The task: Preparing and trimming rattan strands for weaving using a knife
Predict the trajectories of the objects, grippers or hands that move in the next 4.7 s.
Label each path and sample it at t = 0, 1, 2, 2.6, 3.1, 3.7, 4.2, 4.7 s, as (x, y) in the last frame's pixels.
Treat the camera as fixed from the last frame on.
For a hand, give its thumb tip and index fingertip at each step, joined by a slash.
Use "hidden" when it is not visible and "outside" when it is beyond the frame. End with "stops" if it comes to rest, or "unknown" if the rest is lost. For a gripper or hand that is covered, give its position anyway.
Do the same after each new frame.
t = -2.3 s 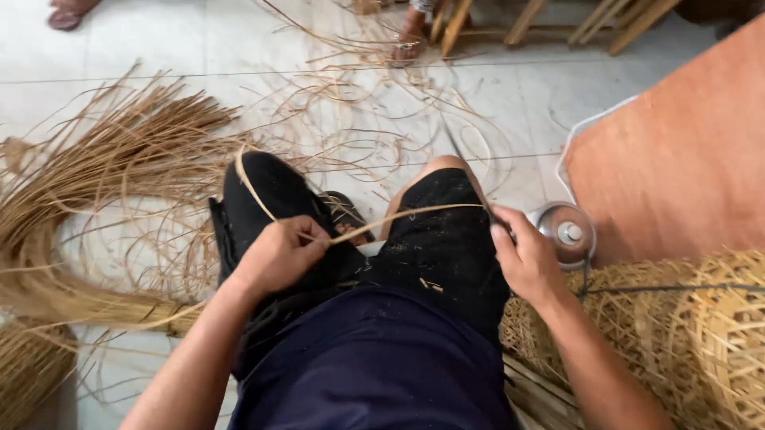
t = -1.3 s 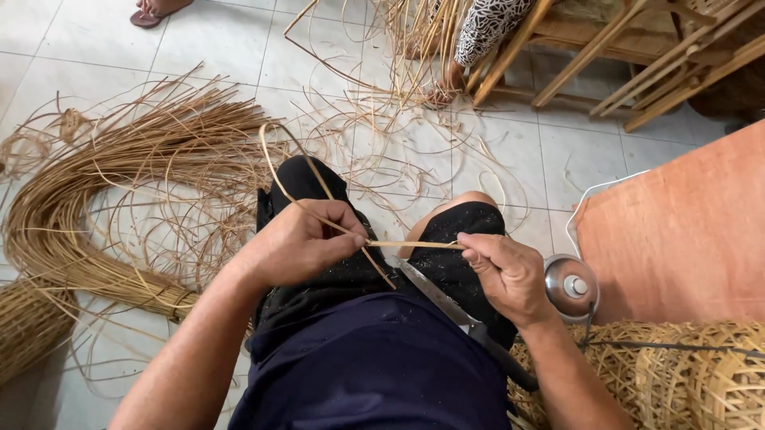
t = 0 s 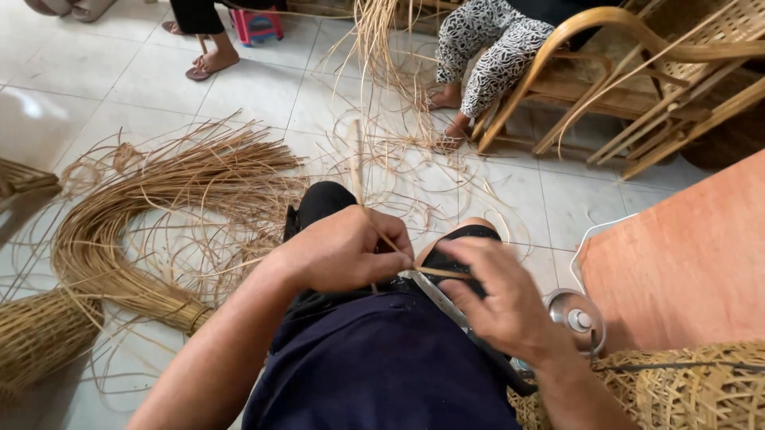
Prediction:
long thin rattan strand: (418, 269) (442, 242) (417, 241) (409, 252) (426, 249) (419, 249) (416, 247) (404, 259)
left hand: (398, 267)/(401, 268) (431, 245)/(434, 237) (428, 254)/(421, 261) (407, 234)/(402, 250) (407, 247)/(404, 241) (433, 259)/(421, 223) (426, 237)/(415, 260) (365, 205)/(389, 230)
right hand: (442, 290)/(440, 246) (456, 259)/(441, 261) (442, 270)/(419, 272) (436, 272)/(414, 271) (465, 253)/(447, 258) (447, 256)/(427, 259) (439, 267)/(420, 268) (440, 275)/(420, 278)

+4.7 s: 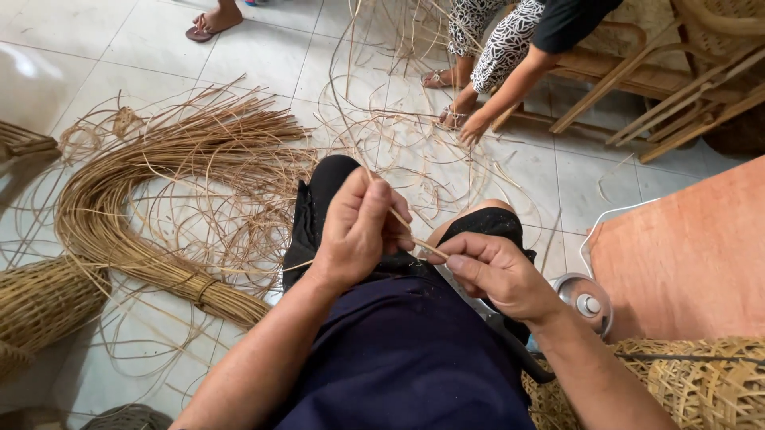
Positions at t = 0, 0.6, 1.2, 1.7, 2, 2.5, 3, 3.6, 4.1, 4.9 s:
long thin rattan strand: (416, 240) (411, 241) (423, 224) (409, 238) (411, 221) (407, 235) (403, 228) (400, 237) (400, 228) (401, 226)
left hand: (378, 182)/(401, 209) (398, 222)/(389, 238) (436, 228)/(419, 243) (375, 197)/(387, 219) (417, 225)/(408, 238) (382, 205)/(392, 224) (415, 228)/(402, 234) (371, 195)/(383, 221) (427, 235)/(404, 232) (417, 228)/(404, 222)
right hand: (452, 257)/(431, 260) (458, 264)/(441, 269) (431, 247)/(423, 250) (441, 254)/(430, 261) (429, 249)/(414, 252) (438, 247)/(433, 253) (424, 251)/(416, 254) (443, 254)/(434, 260) (421, 250)/(424, 250) (425, 254)/(422, 250)

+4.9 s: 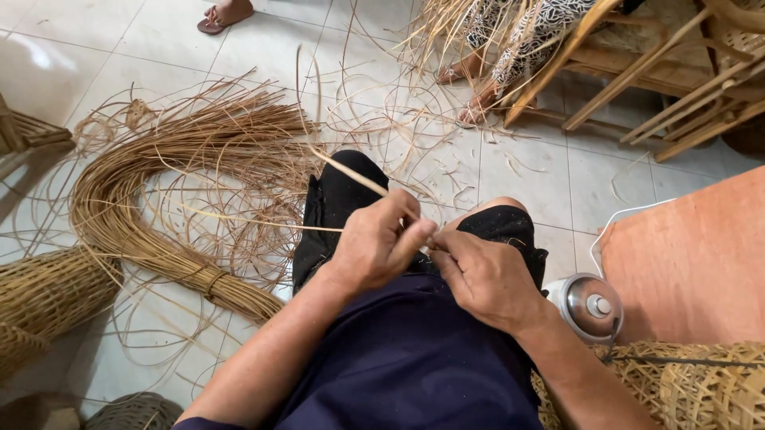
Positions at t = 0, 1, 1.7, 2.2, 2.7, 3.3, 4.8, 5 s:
long thin rattan strand: (412, 222) (424, 237) (410, 234) (427, 220) (414, 231) (426, 228) (408, 225) (414, 228)
left hand: (429, 225)/(415, 218) (416, 207)/(419, 222) (400, 208)/(392, 214) (437, 225)/(426, 232) (388, 192)/(394, 211) (441, 238)/(416, 231) (379, 182)/(369, 208) (389, 191)/(376, 213)
right hand: (436, 251)/(432, 246) (436, 247)/(432, 247) (447, 257)/(445, 260) (433, 240)/(432, 245) (446, 245)/(439, 248) (433, 241)/(430, 247) (447, 247)/(445, 251) (459, 249)/(452, 249)

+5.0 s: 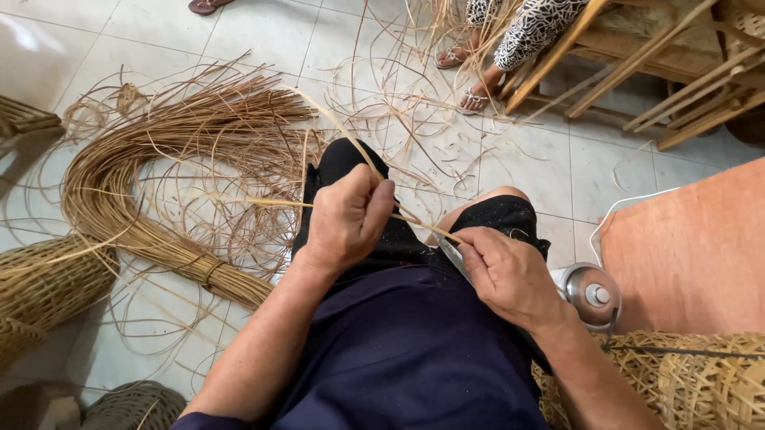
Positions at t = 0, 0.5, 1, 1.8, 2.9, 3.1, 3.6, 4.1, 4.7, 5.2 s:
left hand: (391, 183)/(377, 205) (443, 221)/(430, 233) (384, 178)/(391, 204) (438, 222)/(432, 230) (438, 230)/(427, 242) (431, 219)/(429, 239) (384, 187)/(398, 207) (456, 233)/(439, 233) (383, 184)/(400, 208) (441, 225)/(432, 232)
right hand: (463, 242)/(455, 242) (441, 233)/(454, 253) (461, 246)/(456, 253) (441, 237)/(447, 253) (437, 250)/(443, 258) (438, 245)/(438, 257) (465, 246)/(460, 256) (442, 244)/(455, 263) (468, 257)/(474, 264) (440, 244)/(461, 262)

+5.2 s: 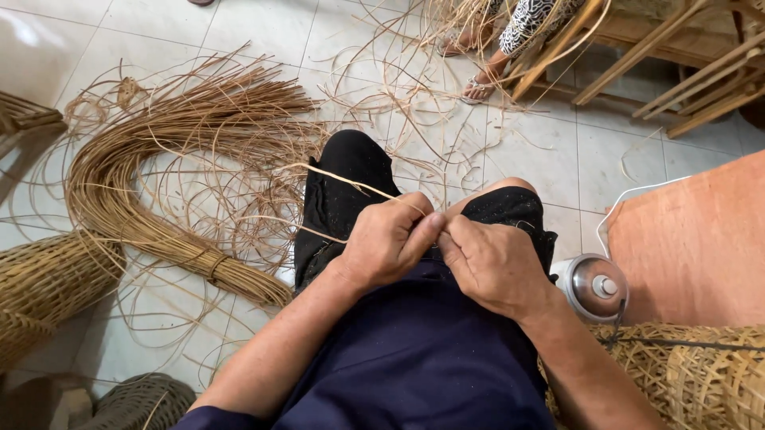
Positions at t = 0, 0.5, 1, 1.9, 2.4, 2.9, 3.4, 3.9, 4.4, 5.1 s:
long thin rattan strand: (421, 211) (417, 229) (428, 238) (444, 195) (440, 203) (433, 208) (432, 201) (431, 222) (432, 207) (421, 205)
left hand: (439, 216)/(430, 224) (398, 183)/(418, 210) (419, 218)/(402, 232) (451, 201)/(443, 219) (428, 188)/(429, 214) (441, 199)/(425, 219) (419, 200)/(390, 213) (434, 236)/(410, 227) (431, 227)/(429, 185) (390, 191)/(378, 209)
right hand: (438, 236)/(459, 253) (427, 247)/(442, 263) (454, 249)/(469, 258) (444, 222)/(472, 243) (460, 209)/(450, 204) (450, 213)/(451, 210) (468, 212)/(464, 202) (439, 224)/(435, 218) (448, 204)/(452, 214) (473, 208)/(464, 211)

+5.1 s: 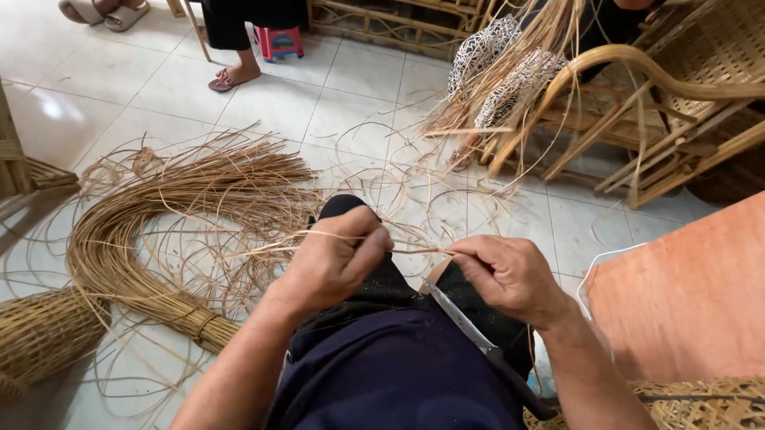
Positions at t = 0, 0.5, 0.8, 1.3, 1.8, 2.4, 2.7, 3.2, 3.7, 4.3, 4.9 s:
long thin rattan strand: (412, 250) (420, 243) (417, 252) (410, 265) (407, 264) (412, 266) (420, 273) (402, 271) (366, 245) (382, 262) (393, 262)
left hand: (385, 237)/(375, 252) (414, 252)/(396, 241) (431, 256)/(413, 265) (401, 271)/(391, 276) (404, 267)/(386, 270) (423, 277)/(408, 275) (412, 283)/(397, 289) (392, 280)/(375, 282) (324, 213)/(307, 215) (297, 228)/(287, 148) (407, 274)/(405, 273)
right hand: (456, 254)/(449, 257) (446, 248)/(436, 248) (426, 263)/(437, 269) (436, 268)/(432, 266) (426, 270)/(419, 266) (429, 268)/(436, 275) (428, 272)/(431, 279) (428, 272)/(423, 268) (470, 260)/(464, 250) (450, 272)/(452, 274) (411, 282)/(408, 282)

